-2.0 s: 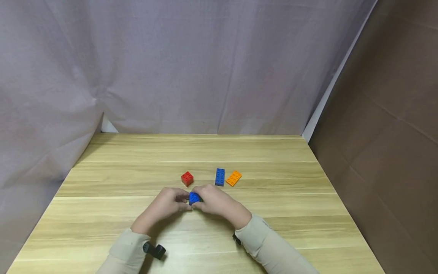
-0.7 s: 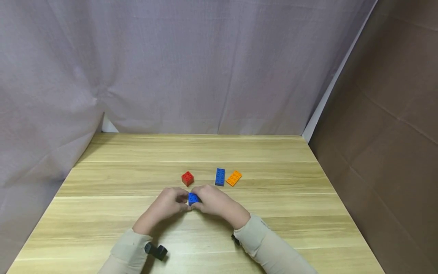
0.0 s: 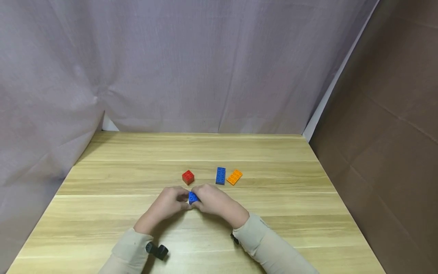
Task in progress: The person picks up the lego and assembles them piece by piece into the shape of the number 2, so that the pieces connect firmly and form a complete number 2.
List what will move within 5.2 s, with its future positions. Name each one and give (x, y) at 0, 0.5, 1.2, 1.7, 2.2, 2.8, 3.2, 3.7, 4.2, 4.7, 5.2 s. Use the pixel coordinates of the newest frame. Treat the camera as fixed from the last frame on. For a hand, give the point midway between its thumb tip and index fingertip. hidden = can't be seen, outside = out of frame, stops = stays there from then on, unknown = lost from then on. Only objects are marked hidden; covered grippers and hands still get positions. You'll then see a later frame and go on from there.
long blue brick: (220, 176) (220, 176) (220, 176) (220, 176) (215, 178) (215, 177) (213, 176) (209, 181) (206, 183) (202, 188) (199, 193)
right hand: (200, 200) (200, 200) (210, 184) (225, 174) (224, 176) (222, 176) (220, 177) (216, 182) (213, 185) (209, 190) (207, 195)

